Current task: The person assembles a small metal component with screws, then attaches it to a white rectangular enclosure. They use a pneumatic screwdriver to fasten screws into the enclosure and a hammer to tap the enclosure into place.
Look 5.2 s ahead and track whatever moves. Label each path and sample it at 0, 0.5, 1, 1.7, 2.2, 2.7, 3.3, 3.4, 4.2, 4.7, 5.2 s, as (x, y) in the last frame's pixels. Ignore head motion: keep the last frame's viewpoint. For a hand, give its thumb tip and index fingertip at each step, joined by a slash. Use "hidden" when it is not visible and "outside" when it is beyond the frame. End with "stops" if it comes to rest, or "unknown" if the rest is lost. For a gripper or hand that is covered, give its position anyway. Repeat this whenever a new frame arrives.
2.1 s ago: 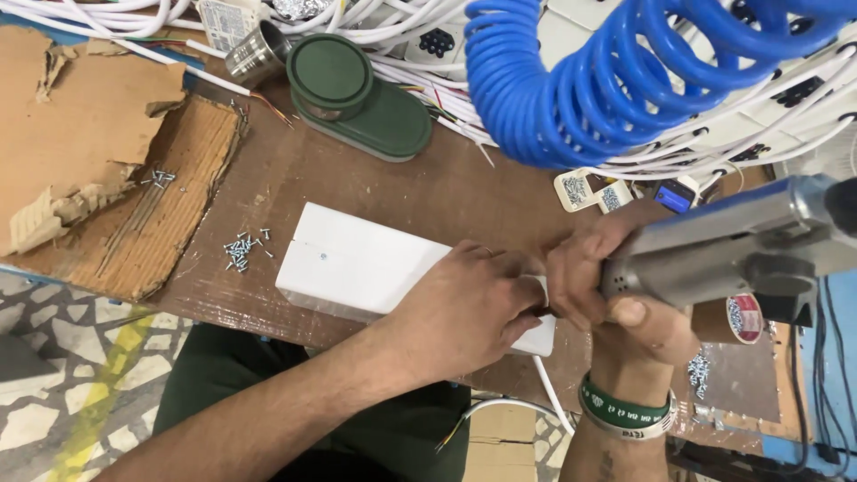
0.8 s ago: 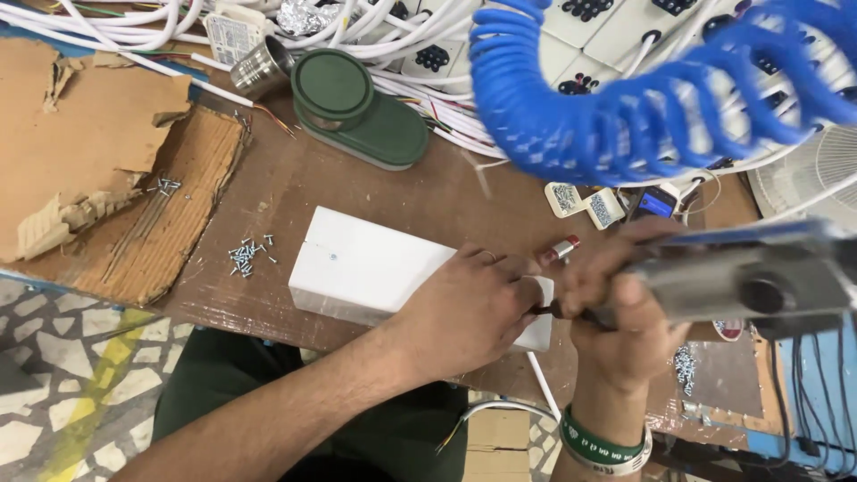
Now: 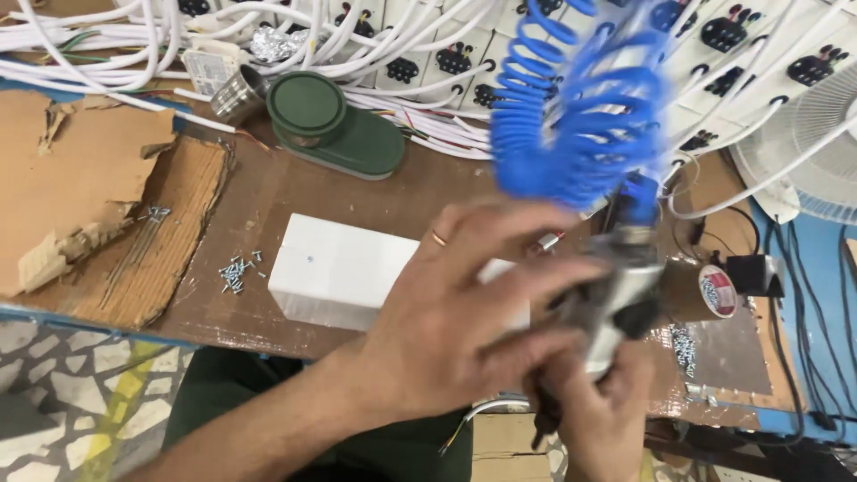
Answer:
silver pneumatic screwdriver with blue coiled hose: (605, 315) (591, 309) (700, 282) (661, 248) (682, 254) (536, 311) (557, 253) (542, 247) (495, 265) (481, 280) (563, 270)
left hand: (570, 344)/(574, 272) (576, 337)/(557, 279) (501, 321)/(499, 310) (494, 316)/(498, 309) (507, 316)/(504, 298) (286, 336)/(284, 319) (293, 270)/(284, 243) (398, 305)/(394, 262) (516, 264)/(452, 101) (521, 266)/(515, 198) (325, 270)/(300, 230)
right hand: (569, 345)/(573, 323) (531, 354)/(537, 332) (594, 262)/(661, 219) (574, 287)/(577, 233) (595, 275)/(607, 222) (616, 259)/(595, 265) (523, 256)/(514, 232) (504, 264)/(498, 230) (458, 307)/(457, 291) (446, 318)/(446, 318) (527, 299)/(515, 268)

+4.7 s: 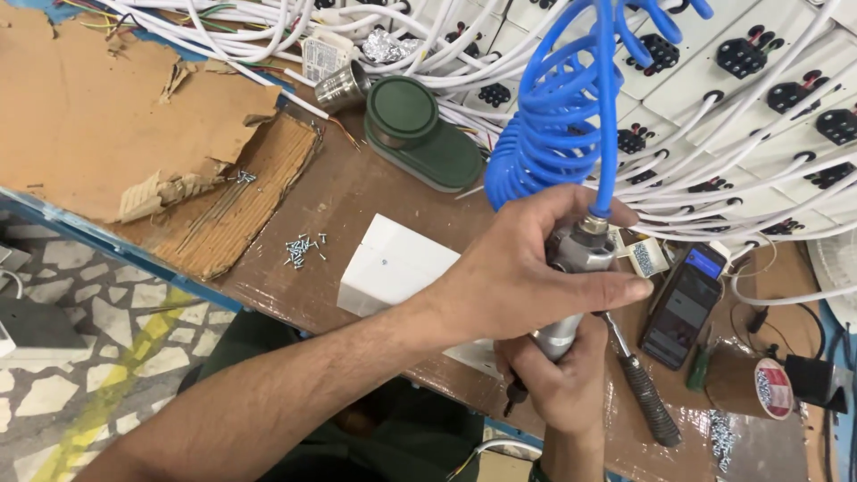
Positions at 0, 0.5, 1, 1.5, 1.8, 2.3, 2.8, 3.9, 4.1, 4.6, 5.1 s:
silver pneumatic screwdriver with blue coiled hose: (565, 301) (635, 313) (651, 328) (653, 316) (701, 439) outside outside (717, 474) (749, 407) (724, 361) (719, 358)
small metal screw: hidden hidden hidden hidden hidden (452, 423) (477, 422) hidden hidden hidden hidden
left hand: (633, 295)/(623, 230) (432, 255)/(418, 213) (323, 236)/(310, 235) (332, 215)/(325, 217) (318, 255)/(308, 251) (433, 414)/(437, 409) (452, 416)/(466, 407) (506, 418)/(528, 362) (559, 380)/(585, 305) (559, 356)/(578, 291) (551, 350)/(574, 287)
right hand: (511, 331)/(511, 331) (590, 333)/(583, 300) (613, 325)/(605, 345) (624, 315)/(618, 287) (694, 448)/(662, 422) outside outside (739, 475)/(726, 414) (738, 375)/(778, 325) (695, 339)/(735, 286) (669, 341)/(711, 294)

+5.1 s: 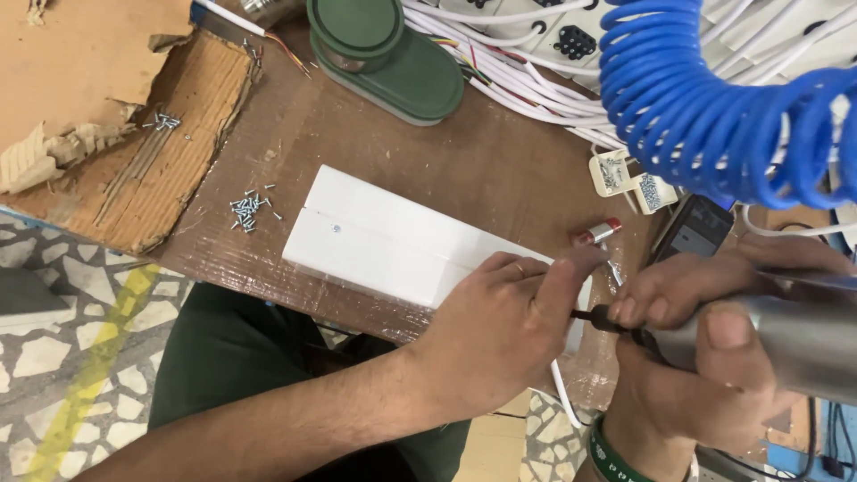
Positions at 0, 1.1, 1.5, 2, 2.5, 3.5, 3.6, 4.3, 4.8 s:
silver pneumatic screwdriver with blue coiled hose: (777, 341) (774, 351) (765, 351) (754, 326) (762, 327) (778, 317) (777, 322) (792, 336) (791, 333)
left hand: (553, 322)/(583, 247) (554, 342)/(582, 235) (548, 336)/(579, 238) (541, 331)/(571, 235) (539, 338)/(573, 237) (540, 342)/(575, 238) (539, 342)/(575, 237) (536, 339)/(579, 239) (531, 339)/(579, 253)
right hand: (712, 324)/(765, 253) (695, 326)/(739, 241) (647, 327)/(704, 251) (636, 318)/(681, 238) (612, 304)/(680, 250) (637, 295)/(684, 250) (634, 297)/(678, 267) (637, 307)/(683, 274) (634, 309)/(676, 255)

